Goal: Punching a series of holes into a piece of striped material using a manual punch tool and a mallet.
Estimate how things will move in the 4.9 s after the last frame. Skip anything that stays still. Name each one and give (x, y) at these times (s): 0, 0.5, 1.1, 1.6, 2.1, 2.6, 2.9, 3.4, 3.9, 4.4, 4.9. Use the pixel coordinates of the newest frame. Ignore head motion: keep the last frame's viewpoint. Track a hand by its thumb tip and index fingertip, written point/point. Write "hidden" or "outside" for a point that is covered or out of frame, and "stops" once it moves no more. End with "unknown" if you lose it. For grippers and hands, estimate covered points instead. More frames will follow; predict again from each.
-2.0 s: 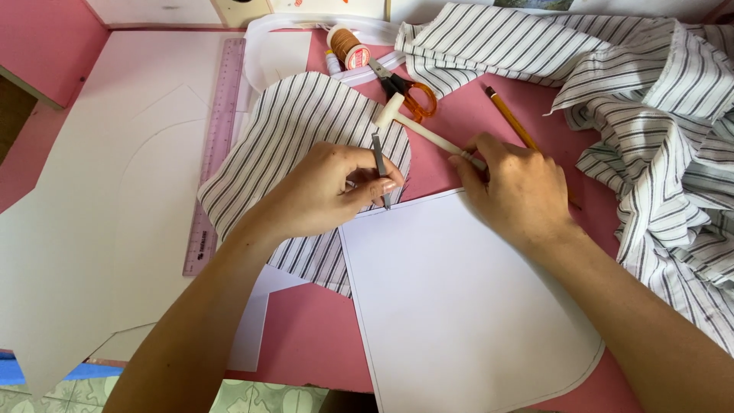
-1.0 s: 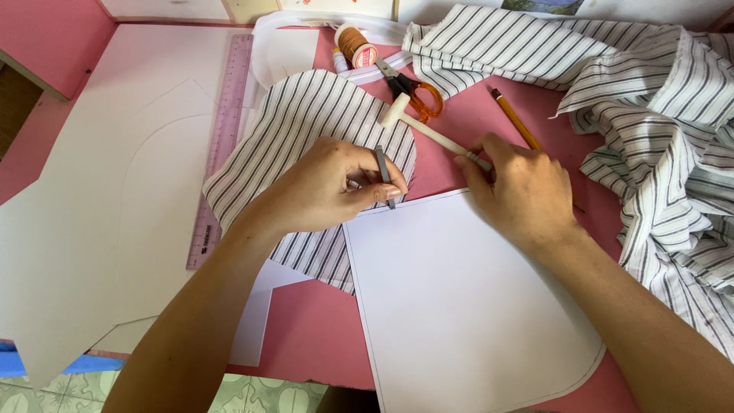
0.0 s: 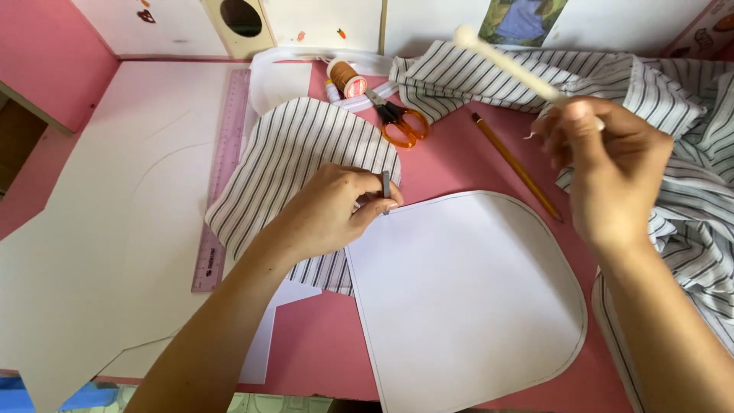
small white mallet: (516, 71) (510, 123) (504, 111) (478, 127) (474, 128) (477, 124) (471, 128) (466, 133) (530, 102) (479, 158) (474, 129)
right hand: (568, 102)/(547, 112) (503, 191)/(488, 208) (548, 177)/(546, 201) (541, 166)/(542, 168) (530, 165)/(523, 150) (497, 159)/(482, 186) (496, 164)/(479, 182) (493, 167)/(476, 184) (552, 152)/(537, 157) (530, 192)/(515, 173) (501, 164)/(487, 181)

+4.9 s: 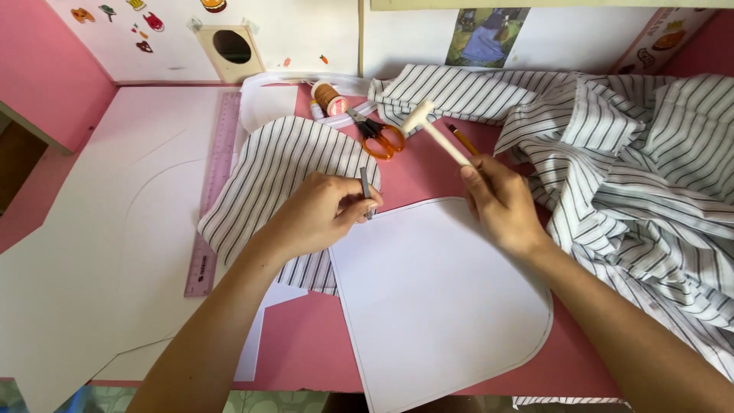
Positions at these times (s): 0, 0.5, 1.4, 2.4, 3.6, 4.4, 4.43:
small white mallet: (442, 139) (430, 150) (444, 152) (424, 158) (420, 161) (456, 145) (472, 135)
right hand: (466, 169)/(456, 185) (458, 173)/(454, 188) (478, 187)/(467, 174) (452, 178)/(449, 199) (451, 180)/(444, 196) (498, 179)/(486, 173) (495, 181)/(481, 173)

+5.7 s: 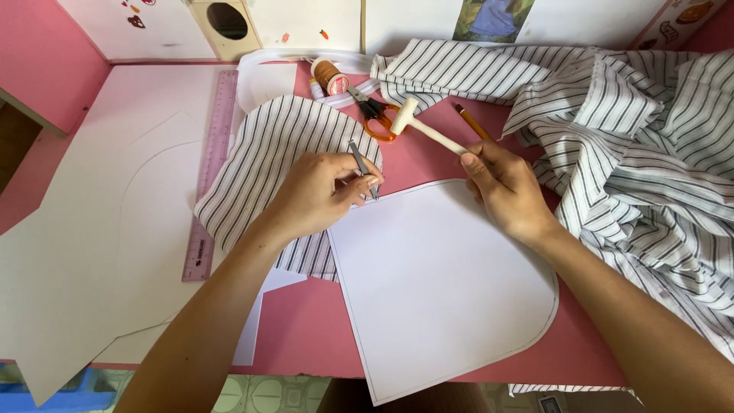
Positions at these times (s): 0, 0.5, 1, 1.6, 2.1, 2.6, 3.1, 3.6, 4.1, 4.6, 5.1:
small white mallet: (432, 134) (429, 138) (504, 78) (452, 128) (449, 116) (441, 124) (441, 122) (455, 121) (472, 107) (430, 146) (415, 169)
gray metal punch tool: (364, 170) (368, 174) (374, 177) (377, 179) (365, 173) (365, 171) (373, 174) (378, 177) (379, 177) (366, 180) (364, 163)
white paper template with rounded corners: (440, 285) (440, 285) (440, 285) (440, 285) (440, 285) (440, 285) (440, 285) (440, 285) (440, 285) (440, 285) (450, 316)
left hand: (374, 181)/(378, 176) (375, 183)/(379, 180) (381, 188)/(377, 197) (383, 189)/(366, 198) (375, 182)/(376, 180) (376, 180)/(380, 175) (379, 188)/(383, 188) (378, 188)/(373, 195) (380, 189)/(369, 199) (372, 194)/(381, 194) (371, 173)/(371, 198)
right hand: (468, 152)/(459, 172) (463, 155)/(456, 172) (533, 132)/(511, 144) (500, 163)/(488, 159) (484, 145)/(467, 163) (475, 148)/(460, 168) (475, 148)/(460, 165) (500, 155)/(481, 157) (513, 141)/(495, 150) (460, 166)/(464, 166) (451, 193)/(449, 201)

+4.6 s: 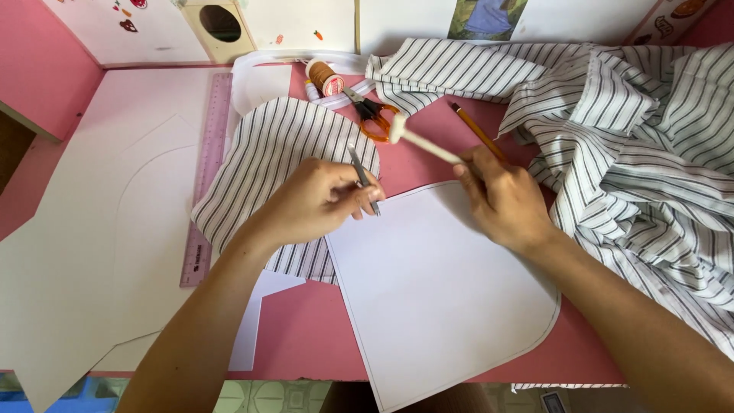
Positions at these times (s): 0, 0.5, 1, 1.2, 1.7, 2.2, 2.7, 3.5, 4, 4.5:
small white mallet: (428, 146) (413, 169) (437, 156) (441, 157) (440, 172) (441, 181) (440, 152) stops
gray metal punch tool: (365, 181) (362, 164) (380, 205) (385, 220) (375, 241) (383, 216) (379, 207) (377, 191) stops
white paper template with rounded corners: (442, 288) (451, 315) (451, 310) (462, 311) (487, 321) (489, 321) (452, 301) stops
left hand: (371, 195)/(380, 194) (369, 174)/(370, 198) (378, 213)/(359, 235) (385, 227)/(365, 249) (387, 243)/(368, 282) (400, 215)/(365, 250) (389, 210)/(384, 236) (389, 201)/(388, 204) stops
right hand: (459, 165)/(462, 165) (450, 192)/(448, 200) (464, 183)/(467, 201) (468, 179)/(474, 202) (471, 192)/(480, 214) (465, 207)/(494, 223) (467, 184)/(466, 201) (468, 183)/(464, 195) stops

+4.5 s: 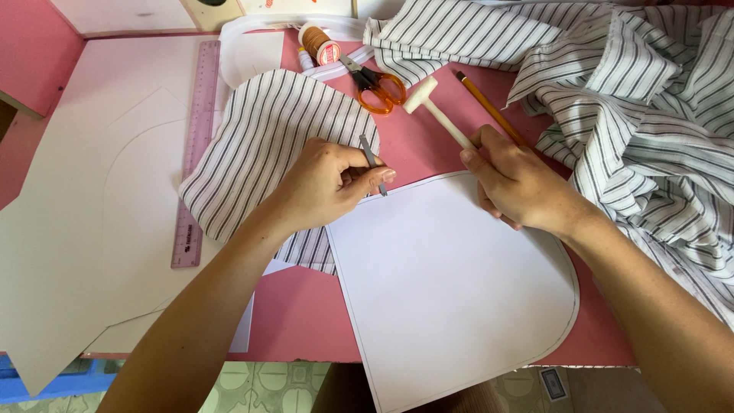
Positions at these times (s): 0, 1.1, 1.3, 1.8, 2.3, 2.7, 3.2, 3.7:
small white mallet: (444, 120) (458, 111) (452, 129) (459, 123) (453, 86) (443, 100) (438, 103) (429, 114)
gray metal punch tool: (373, 165) (388, 165) (390, 165) (388, 165) (378, 163) (373, 155) (372, 161) (381, 162)
left hand: (385, 176)/(384, 179) (401, 179)/(365, 195) (403, 181)/(363, 198) (402, 180)/(356, 198) (391, 174)/(364, 196) (389, 161)/(386, 169) (387, 166)/(386, 173) (400, 174)/(369, 195)
right hand: (473, 157)/(468, 170) (506, 136)/(499, 121) (502, 152)/(494, 125) (513, 143)/(496, 124) (485, 124)/(466, 135) (474, 129)/(461, 147) (474, 131)/(462, 148) (462, 143)/(462, 161)

